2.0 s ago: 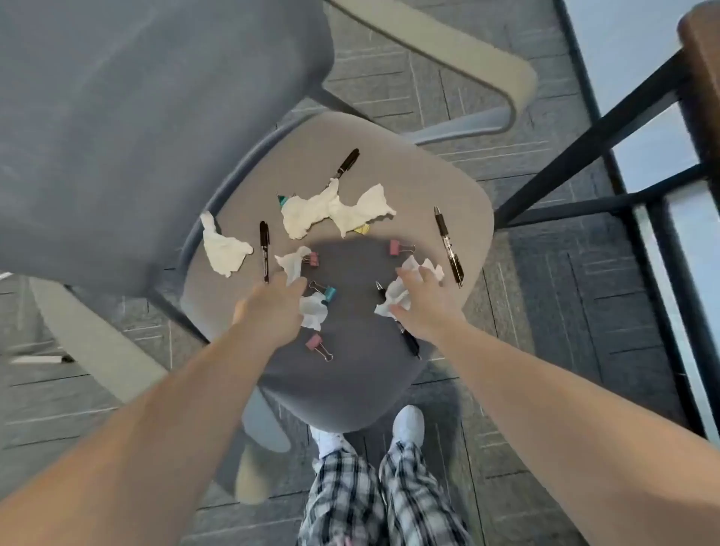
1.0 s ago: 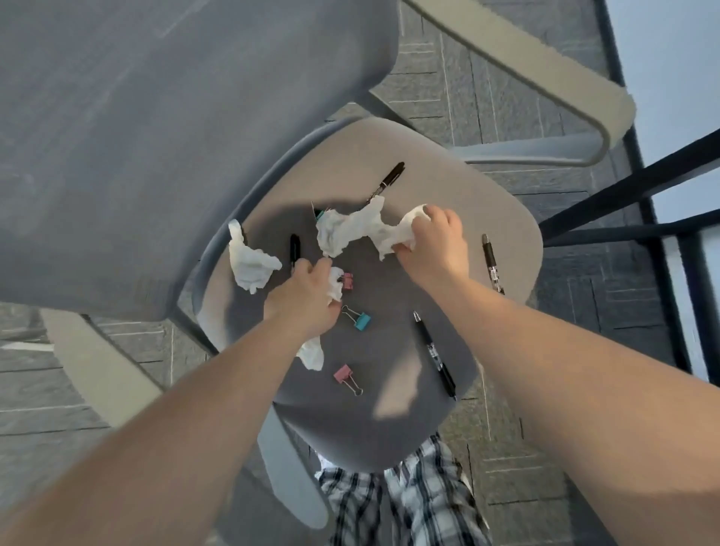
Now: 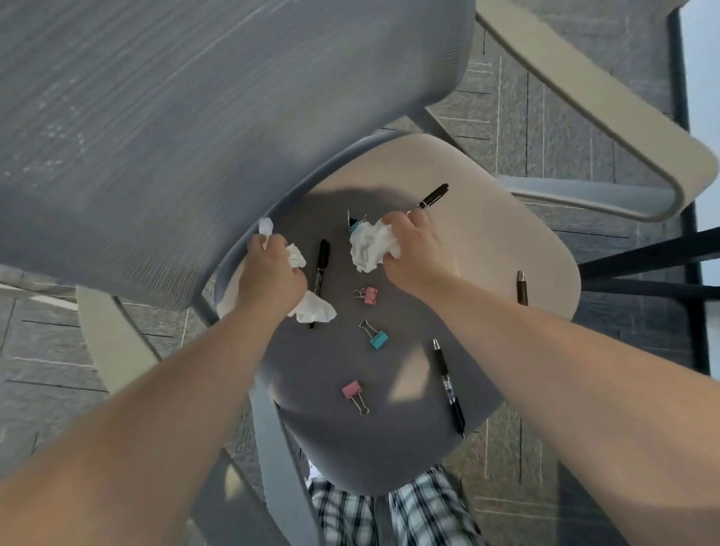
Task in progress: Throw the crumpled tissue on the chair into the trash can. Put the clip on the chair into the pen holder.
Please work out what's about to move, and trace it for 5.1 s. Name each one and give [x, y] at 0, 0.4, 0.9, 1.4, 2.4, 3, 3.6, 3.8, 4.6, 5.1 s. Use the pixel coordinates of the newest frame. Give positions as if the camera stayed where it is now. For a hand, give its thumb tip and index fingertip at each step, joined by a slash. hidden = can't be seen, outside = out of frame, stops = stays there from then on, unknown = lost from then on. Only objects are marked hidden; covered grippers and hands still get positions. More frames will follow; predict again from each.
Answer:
crumpled white tissue: [314, 308] [305, 315] [329, 302] [484, 449] outside outside hidden hidden hidden hidden
crumpled white tissue: [295, 257] [297, 261] [323, 254] [528, 408] outside outside hidden hidden hidden hidden
crumpled white tissue: [266, 231] [271, 236] [316, 226] [540, 361] outside outside hidden hidden hidden hidden
crumpled white tissue: [371, 244] [368, 253] [400, 244] [578, 427] outside outside outside outside hidden hidden
left hand: [284, 269]/[278, 246] [302, 278]/[288, 244] [324, 264]/[314, 244] [510, 408]/[517, 401] outside outside outside outside outside [423, 434]/[455, 363]
right hand: [391, 253]/[384, 219] [376, 267]/[371, 233] [412, 256]/[415, 244] [608, 473]/[607, 470] outside outside outside outside outside [520, 473]/[545, 413]

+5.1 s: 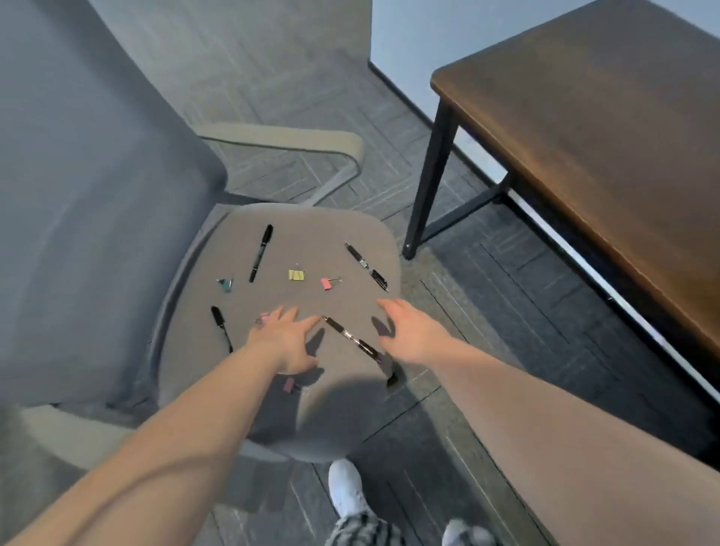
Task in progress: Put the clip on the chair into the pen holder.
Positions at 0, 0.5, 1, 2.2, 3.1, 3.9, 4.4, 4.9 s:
pink binder clip: [289, 385] [289, 385] [289, 385] [289, 385] [298, 391] [295, 379] [270, 344] [326, 238]
yellow binder clip: [296, 275] [296, 275] [296, 275] [291, 282] [226, 292] hidden hidden [363, 221]
teal binder clip: [226, 285] [226, 285] [226, 285] [226, 285] [222, 285] [224, 290] [240, 279] [359, 216]
left hand: [320, 359]/[317, 310] [273, 341]/[257, 308] [290, 340]/[274, 314] [255, 344]/[250, 337] [293, 409]/[294, 377] [287, 380]/[278, 374] [270, 341]/[257, 346] [324, 238]/[316, 235]
right hand: [381, 336]/[378, 298] [327, 297]/[313, 277] [334, 286]/[324, 285] [292, 279]/[294, 273] [225, 292]/[217, 274] [229, 295]/[226, 288] [242, 281]/[239, 278] [359, 221]/[357, 208]

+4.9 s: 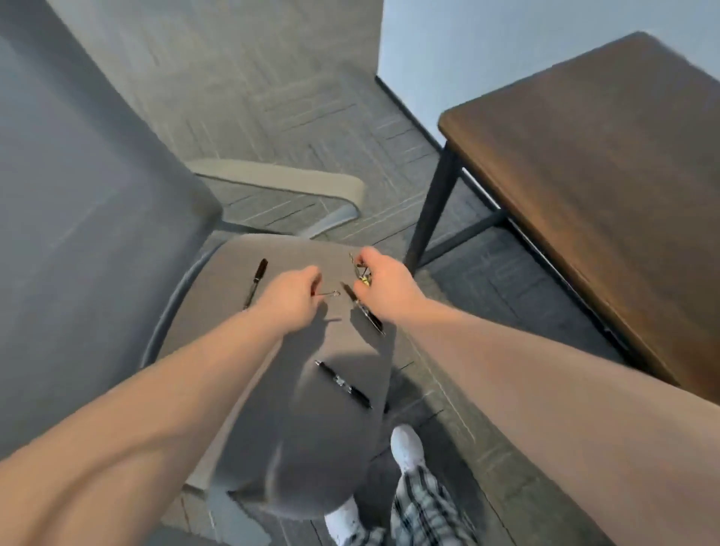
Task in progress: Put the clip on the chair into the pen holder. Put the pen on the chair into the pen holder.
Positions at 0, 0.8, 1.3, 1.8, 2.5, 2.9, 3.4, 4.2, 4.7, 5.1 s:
pink binder clip: [324, 293] outside outside outside hidden hidden hidden hidden hidden hidden
teal binder clip: [360, 268] outside outside outside outside outside stops
black click pen: [343, 384] [343, 384] [343, 384] [343, 384] [343, 384] [343, 384] [343, 384] [343, 384] [357, 395] [337, 351]
black click pen: [363, 308] [363, 308] [363, 308] [363, 308] [363, 308] [363, 308] [363, 308] [363, 308] [350, 290] [337, 305]
left hand: [322, 294]/[314, 290] outside outside outside outside outside outside/[711, 244] [300, 356]/[295, 318] [340, 384]/[355, 356] [318, 369]/[324, 357]
right hand: [360, 278]/[359, 261] outside outside outside outside outside outside [350, 322]/[344, 286] [359, 322]/[349, 293] [356, 319]/[336, 290]

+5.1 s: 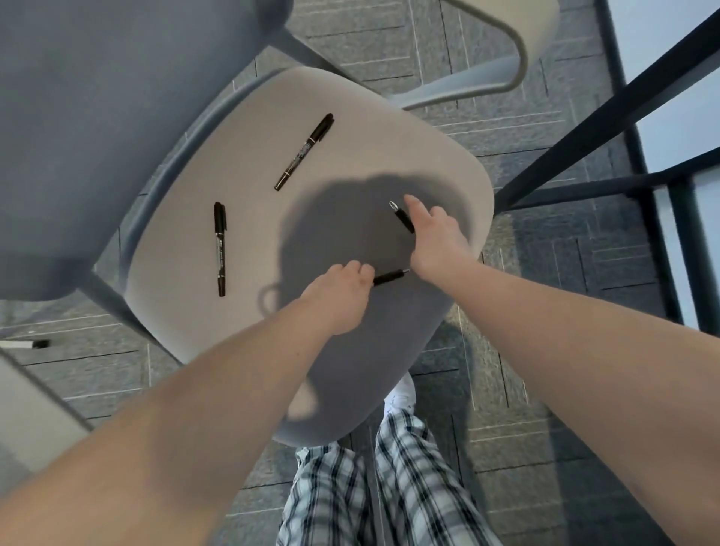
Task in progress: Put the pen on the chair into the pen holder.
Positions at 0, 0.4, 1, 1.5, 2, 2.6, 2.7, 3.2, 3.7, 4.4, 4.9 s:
black click pen: [380, 279] [241, 209] [217, 214] [252, 161] outside hidden hidden hidden outside outside outside
black click pen: [404, 218] [325, 175] [283, 172] [306, 140] outside hidden hidden hidden outside outside outside
black marker pen: [221, 248] [199, 211] [205, 215] [249, 174] outside hidden hidden hidden outside outside outside
black marker pen: [304, 152] [304, 152] [306, 157] [326, 138] [649, 264] hidden hidden hidden outside outside outside
left hand: [349, 293]/[361, 279] [260, 241]/[222, 201] [227, 245]/[198, 218] [256, 198]/[251, 183] [657, 116]/[686, 67] unknown
right hand: [422, 248]/[410, 197] [353, 192]/[333, 163] [315, 180]/[297, 155] [350, 176]/[342, 167] outside unknown

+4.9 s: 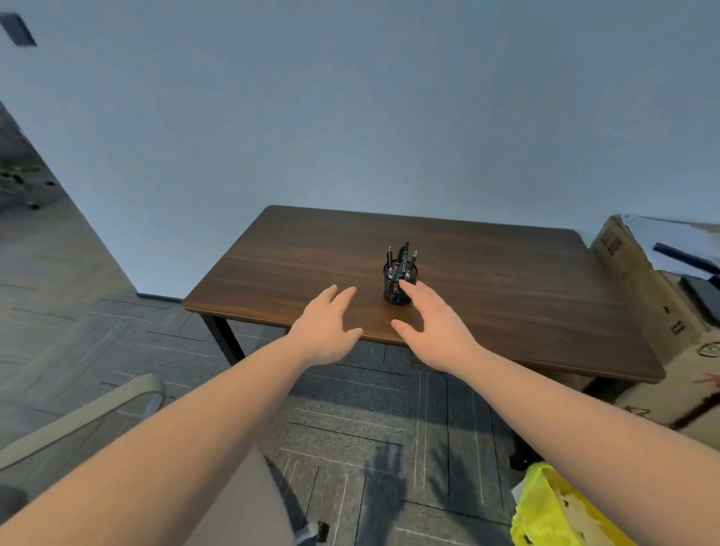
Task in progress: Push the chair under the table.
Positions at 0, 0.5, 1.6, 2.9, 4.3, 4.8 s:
gray office chair: [231, 501] [231, 501] [231, 501] hidden outside outside
left hand: [362, 324]/[352, 282] [310, 460]/[291, 388] unknown
right hand: [392, 317]/[401, 276] [353, 454]/[359, 379] unknown

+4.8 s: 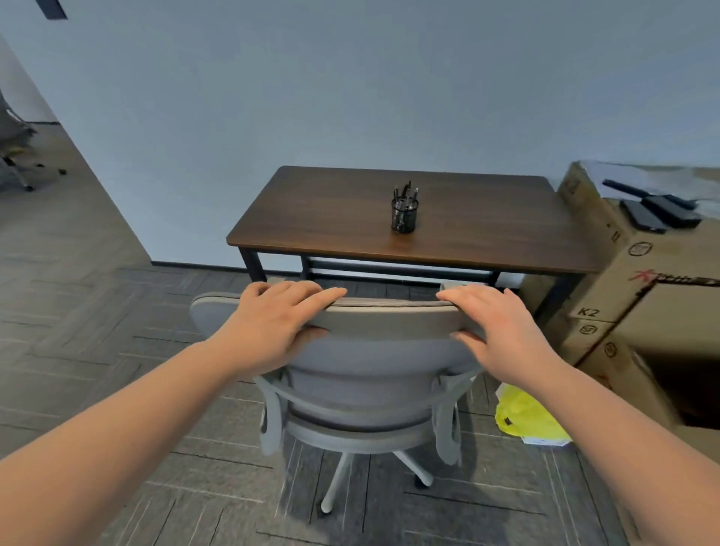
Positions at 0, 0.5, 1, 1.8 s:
gray office chair: [360, 371] [397, 355] [409, 329] [417, 329]
left hand: [326, 328]/[339, 292] [367, 307]/[378, 275] [388, 277]/[400, 246] [398, 279]/[409, 244]
right hand: [450, 335]/[437, 293] [483, 316]/[473, 267] [496, 293]/[490, 247] [512, 297]/[502, 245]

